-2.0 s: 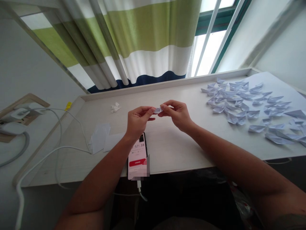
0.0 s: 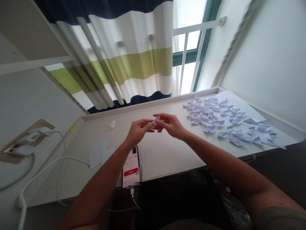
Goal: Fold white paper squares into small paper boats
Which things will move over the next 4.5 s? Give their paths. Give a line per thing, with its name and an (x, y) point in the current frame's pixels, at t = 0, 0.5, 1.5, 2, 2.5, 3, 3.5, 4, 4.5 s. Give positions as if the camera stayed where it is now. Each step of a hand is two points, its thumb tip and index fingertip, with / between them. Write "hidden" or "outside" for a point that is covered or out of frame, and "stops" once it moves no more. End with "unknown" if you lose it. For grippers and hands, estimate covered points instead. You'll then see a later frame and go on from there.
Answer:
small white paper boat: (155, 123) (202, 128) (236, 147) hidden hidden hidden hidden hidden hidden
white paper square for folding: (109, 155) (109, 155) (109, 155) (109, 155) (109, 155) (109, 155) (107, 155) (106, 145) (138, 122)
white paper square: hidden hidden hidden hidden hidden hidden hidden (104, 149) (133, 128)
left hand: (156, 124)/(156, 122) (207, 132)/(197, 131) (211, 132)/(208, 138) (101, 155)/(103, 156) (87, 162)/(89, 159) (91, 159)/(95, 157) (94, 158)/(98, 157) (86, 150)/(76, 146) (135, 126)/(134, 125)
right hand: (155, 121)/(152, 117) (197, 130)/(197, 129) (231, 135)/(230, 136) (114, 162)/(110, 156) (99, 160)/(99, 160) (107, 160)/(106, 157) (105, 164)/(105, 158) (96, 147)/(100, 146) (138, 118)/(141, 123)

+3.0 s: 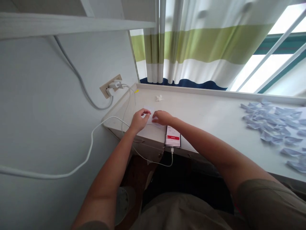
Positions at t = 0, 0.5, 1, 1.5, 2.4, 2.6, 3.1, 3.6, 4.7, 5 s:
white paper square for folding: (151, 119) (151, 119) (155, 110) (190, 101) (179, 104) (201, 106) (200, 115) (202, 112) (201, 114) (201, 115)
white paper square: hidden hidden (154, 112) (186, 104) (146, 114) stops
left hand: (148, 114)/(151, 114) (147, 115)/(149, 116) (145, 107)/(140, 101) (193, 102)/(189, 102) (178, 104)/(175, 106) (203, 105)/(196, 106) (203, 111)/(201, 108) (207, 113)/(203, 111) (206, 111)/(201, 115) (207, 112)/(201, 117)
right hand: (153, 121)/(152, 120) (151, 124)/(151, 120) (153, 107)/(154, 108) (201, 95)/(198, 102) (183, 99)/(183, 103) (207, 104)/(207, 106) (213, 107)/(214, 111) (214, 106)/(207, 111) stops

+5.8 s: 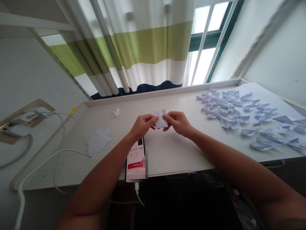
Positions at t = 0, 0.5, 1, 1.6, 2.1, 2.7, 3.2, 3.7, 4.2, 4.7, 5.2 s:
left hand: (161, 117)/(159, 123) (161, 118)/(158, 123) (161, 119)/(157, 125) (156, 120)/(157, 118) (159, 123)/(156, 116) (160, 121)/(158, 121) (162, 121)/(158, 123) (162, 123)/(158, 126) (161, 122)/(157, 128) (163, 121)/(158, 126) (161, 120)/(157, 121)
right hand: (162, 115)/(164, 121) (161, 116)/(164, 125) (162, 119)/(163, 127) (161, 118)/(159, 117) (159, 121)/(157, 116) (160, 118)/(160, 118) (160, 118)/(161, 123) (160, 117)/(161, 124) (160, 118)/(165, 127) (160, 119)/(167, 130) (158, 127)/(158, 118)

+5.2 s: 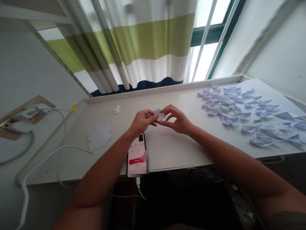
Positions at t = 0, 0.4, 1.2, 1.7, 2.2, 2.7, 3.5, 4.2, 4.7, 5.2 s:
white paper square for folding: (159, 115) (159, 114) (160, 117) (162, 118) (162, 118) (161, 117) (162, 121) (163, 119) (162, 116) (161, 119)
right hand: (159, 123)/(159, 115) (160, 120)/(160, 119) (160, 118)/(162, 119) (161, 115)/(164, 117) (161, 116)/(165, 116) (161, 116)/(159, 113) (161, 117)/(162, 120) (162, 115)/(164, 121) (160, 117)/(163, 119) (158, 120)/(163, 122)

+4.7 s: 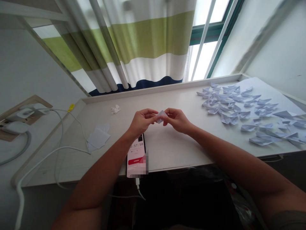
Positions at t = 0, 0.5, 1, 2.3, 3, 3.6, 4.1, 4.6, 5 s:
left hand: (163, 117)/(159, 115) (164, 117)/(160, 117) (162, 117)/(159, 117) (160, 116)/(157, 114) (164, 120)/(161, 116) (164, 121)/(158, 115) (165, 122)/(163, 122) (166, 119)/(162, 122) (164, 117)/(158, 117)

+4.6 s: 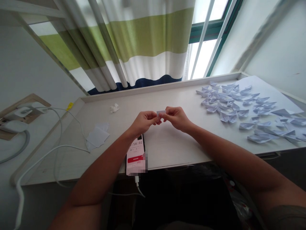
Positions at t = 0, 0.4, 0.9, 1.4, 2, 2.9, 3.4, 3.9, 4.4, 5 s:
left hand: (164, 117)/(161, 120) (163, 115)/(157, 115) (162, 113)/(159, 110) (162, 114)/(158, 106) (162, 116)/(161, 108) (159, 115)/(160, 111) stops
right hand: (158, 114)/(166, 120) (159, 116)/(161, 117) (159, 115)/(162, 116) (158, 115)/(162, 116) (160, 116)/(162, 110) (160, 114)/(159, 113) (160, 117)/(156, 112) (159, 117)/(158, 117) (160, 114)/(159, 115) (160, 113)/(161, 115)

